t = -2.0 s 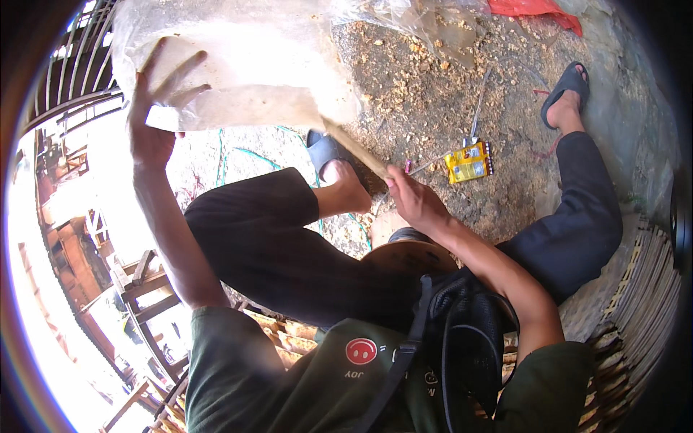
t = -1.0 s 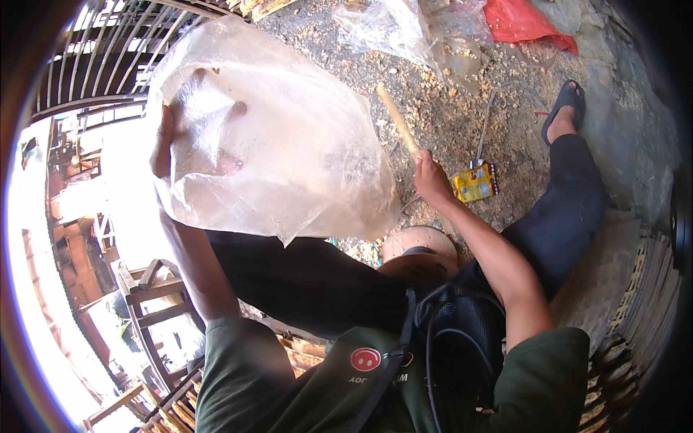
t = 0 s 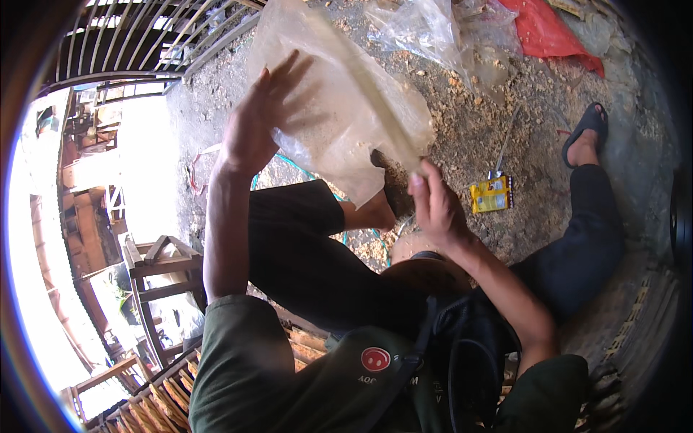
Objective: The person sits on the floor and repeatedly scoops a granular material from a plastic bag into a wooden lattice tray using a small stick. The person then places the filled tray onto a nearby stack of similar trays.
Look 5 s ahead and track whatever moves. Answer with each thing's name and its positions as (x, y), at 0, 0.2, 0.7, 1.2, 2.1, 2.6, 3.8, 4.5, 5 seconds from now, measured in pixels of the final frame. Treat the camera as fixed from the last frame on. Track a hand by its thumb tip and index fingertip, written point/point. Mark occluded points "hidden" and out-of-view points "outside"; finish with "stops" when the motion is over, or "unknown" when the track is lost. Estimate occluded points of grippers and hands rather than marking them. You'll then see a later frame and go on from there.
translucent plastic sheet: (336, 106) (340, 112) (323, 91) (317, 76) (300, 95) (302, 95) (372, 64) (467, 78) (456, 120)
wooden stick: (384, 114) (416, 122) (352, 139) (410, 127) (440, 180) (464, 177) (492, 211) stops
left hand: (264, 71)/(298, 58) (263, 62)/(302, 46) (245, 60)/(272, 34) (236, 61)/(264, 26) (186, 94)/(215, 76) (208, 100)/(237, 82) (255, 93)/(214, 61) (366, 7)/(379, 13) (378, 9)/(421, 19)
right hand: (417, 179)/(418, 159) (423, 170)/(424, 156) (403, 200)/(403, 178) (431, 183)/(432, 169) (432, 169)/(429, 177) (478, 207)/(488, 198) (457, 21)/(458, 10) (519, 67)/(509, 30) (454, 83)/(456, 19)

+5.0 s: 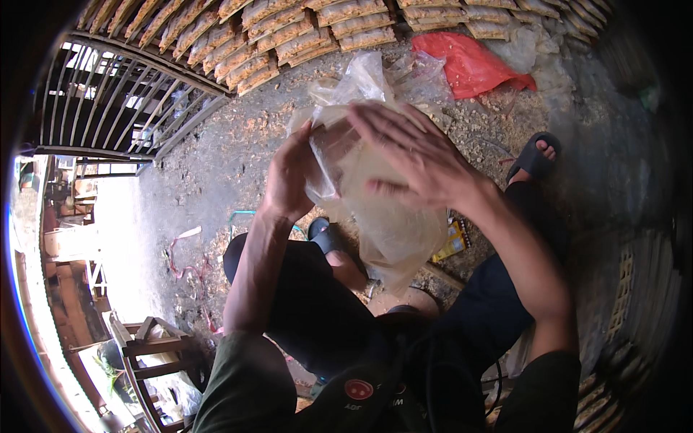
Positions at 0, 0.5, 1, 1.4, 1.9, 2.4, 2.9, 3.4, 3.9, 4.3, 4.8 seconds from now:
translucent plastic sheet: (381, 200) (338, 172) (326, 175) (321, 168) (353, 158) (381, 146) (356, 174) (332, 140) (332, 144) (332, 133) (323, 152)
left hand: (305, 122)/(344, 115) (270, 124)/(311, 103) (265, 125)/(301, 104) (226, 131)/(265, 107) (292, 151)/(259, 96) (335, 104)/(354, 106) (329, 94)/(355, 89) (267, 97)/(311, 84) (311, 125)/(328, 112) (292, 93)/(323, 81) (275, 118)/(316, 105)
right hand: (373, 171)/(370, 110) (369, 140)/(396, 98) (345, 168)/(356, 100) (371, 150)/(378, 112) (383, 124)/(370, 96) (393, 90)/(409, 49) (365, 149)/(373, 85) (382, 95)/(371, 93) (370, 94)/(368, 92) (349, 139)/(375, 81) (367, 107)/(373, 74)

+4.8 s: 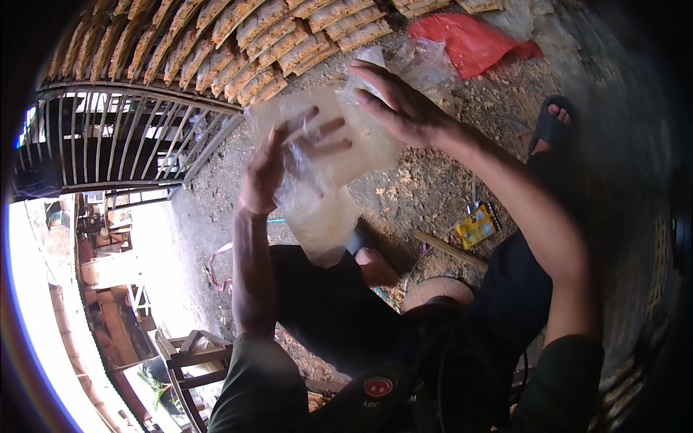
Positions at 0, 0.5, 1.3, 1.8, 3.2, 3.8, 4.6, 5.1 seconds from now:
translucent plastic sheet: (323, 157) (297, 196) (299, 181) (337, 190) (349, 196) (312, 185) (329, 150) (402, 108)
left hand: (269, 134)/(309, 114) (213, 189)/(248, 162) (206, 180)/(244, 145) (287, 180)/(239, 134) (283, 141)/(309, 121) (224, 176)/(247, 159) (200, 205)/(247, 180) (306, 118)/(326, 107)
right hand: (354, 106)/(359, 72) (360, 173)/(351, 145) (364, 138)/(357, 113) (355, 153)/(359, 147) (361, 157)/(363, 98) (375, 108)/(372, 86) (413, 49)/(397, 52) (476, 19)/(454, 19)

